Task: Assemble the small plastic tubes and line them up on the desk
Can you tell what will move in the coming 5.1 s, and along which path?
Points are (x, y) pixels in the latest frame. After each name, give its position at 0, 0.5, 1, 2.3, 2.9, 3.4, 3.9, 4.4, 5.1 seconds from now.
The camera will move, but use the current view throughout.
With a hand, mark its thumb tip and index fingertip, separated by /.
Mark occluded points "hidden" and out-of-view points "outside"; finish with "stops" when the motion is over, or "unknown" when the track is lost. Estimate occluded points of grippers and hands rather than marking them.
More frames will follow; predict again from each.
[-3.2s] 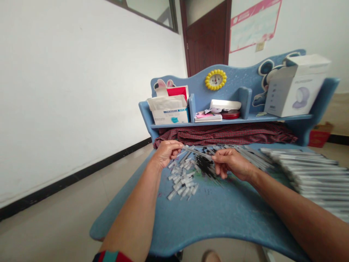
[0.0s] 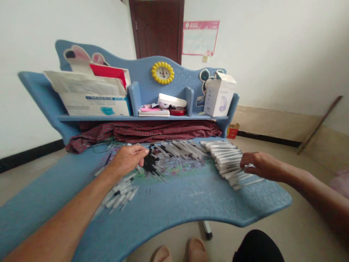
translucent grey pen tube: hidden hidden hidden (134, 152) (123, 149) (109, 150) (110, 150) (113, 151) (123, 149)
thin pen refill: hidden hidden hidden hidden hidden (155, 161) (152, 165) (150, 164) (137, 156)
left hand: (149, 152)/(148, 158) (148, 154)/(148, 159) (146, 156)/(147, 161) (141, 151)/(139, 156) (131, 148)/(128, 153) (114, 146)/(112, 151) (114, 146)/(112, 152) (119, 147)/(116, 153) (128, 146)/(125, 151)

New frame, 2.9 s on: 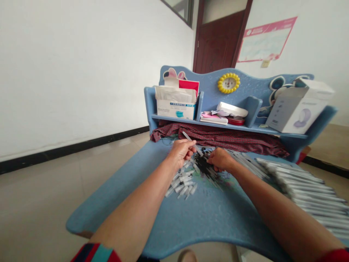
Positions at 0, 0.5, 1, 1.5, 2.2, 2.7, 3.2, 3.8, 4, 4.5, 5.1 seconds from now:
translucent grey pen tube: (191, 142) (180, 140) (181, 141) (183, 141) (191, 142) stops
thin pen refill: hidden (216, 160) (217, 163) (214, 162) (205, 151) hidden hidden hidden hidden hidden hidden
small black pen tip: hidden hidden hidden hidden hidden hidden hidden (211, 153) (208, 149) (204, 147) (203, 146)
left hand: (197, 142)/(194, 146) (183, 138)/(182, 142) (183, 138)/(182, 142) (186, 140)/(185, 144) (195, 140)/(193, 144) stops
right hand: (208, 162)/(211, 168) (221, 163)/(226, 172) (222, 167)/(229, 177) (220, 165)/(226, 176) (209, 155)/(214, 164) (206, 151)/(212, 160) (215, 166)/(213, 171) (212, 156)/(211, 156) (210, 150)/(211, 148) (204, 148)/(207, 147) (203, 149)/(204, 147)

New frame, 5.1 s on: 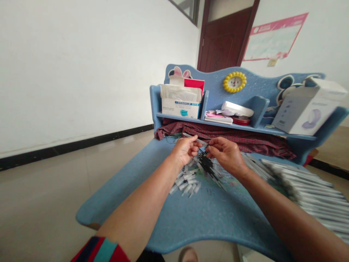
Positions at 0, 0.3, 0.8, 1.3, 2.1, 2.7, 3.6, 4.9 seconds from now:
translucent grey pen tube: (195, 139) (195, 139) (199, 141) (199, 141) (198, 141) (199, 141) (200, 141) (206, 140)
left hand: (198, 137)/(197, 141) (198, 137)/(198, 142) (201, 139)/(200, 143) (202, 139)/(201, 143) (203, 140)/(201, 144) (203, 140)/(201, 144) (205, 140)/(202, 144) (205, 153)/(203, 155)
right hand: (208, 148)/(209, 146) (210, 149)/(209, 149) (213, 146)/(210, 155) (212, 148)/(211, 155) (211, 151)/(212, 155) (210, 151)/(211, 155) (211, 152)/(212, 157) (213, 152)/(215, 158)

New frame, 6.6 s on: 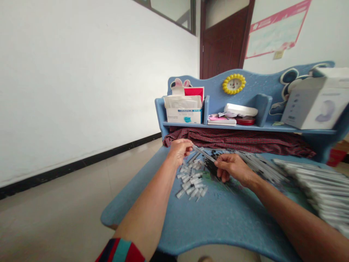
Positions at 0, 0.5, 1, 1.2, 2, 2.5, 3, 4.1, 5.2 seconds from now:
translucent grey pen tube: (204, 153) (204, 153) (204, 153) (205, 154) (204, 148) (221, 146) outside hidden hidden
left hand: (193, 145)/(191, 143) (194, 141)/(190, 145) (195, 140)/(195, 146) (196, 142)/(196, 147) (197, 138)/(198, 142) (213, 141)/(213, 146) (220, 152)/(216, 157) (216, 152)/(212, 156) (219, 152)/(216, 157)
right hand: (214, 163)/(219, 169) (212, 162)/(216, 167) (212, 161)/(214, 170) (213, 161)/(214, 171) (214, 157)/(214, 161) (229, 152)/(225, 152) outside (291, 188)/(291, 194) (231, 161)/(233, 166)

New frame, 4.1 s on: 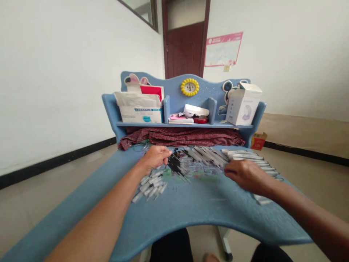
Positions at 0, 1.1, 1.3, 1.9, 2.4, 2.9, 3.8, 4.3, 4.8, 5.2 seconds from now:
translucent grey pen tube: hidden (174, 150) (165, 150) (158, 148) (159, 148) (153, 148) (147, 148) (163, 151) (159, 148) (160, 147)
left hand: (173, 152)/(170, 157) (176, 152)/(174, 157) (170, 148)/(167, 153) (164, 146)/(160, 151) (165, 147)/(162, 152) (159, 146)/(156, 150) (154, 145)/(151, 151) (167, 147)/(166, 153) (161, 144)/(160, 149) (163, 144)/(162, 150)
right hand: (227, 172)/(228, 177) (187, 159)/(189, 163) (178, 156)/(181, 163) (193, 163)/(195, 163) (194, 161)/(196, 163) (195, 160)/(195, 163) (184, 170)/(184, 172) (176, 155)/(180, 161) (198, 165)/(195, 166) (198, 163)/(197, 165)

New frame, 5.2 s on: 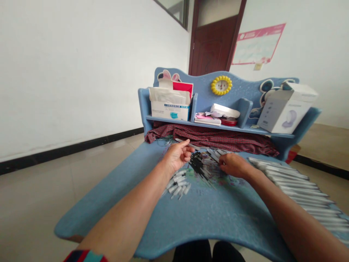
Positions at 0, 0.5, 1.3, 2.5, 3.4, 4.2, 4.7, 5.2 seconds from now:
left hand: (190, 141)/(190, 147) (191, 141)/(191, 147) (192, 142)/(192, 148) (196, 146)/(196, 151) stops
right hand: (224, 166)/(222, 168) (227, 169)/(223, 170) (205, 159)/(208, 159) (206, 158)/(205, 158) (206, 157)/(207, 166) stops

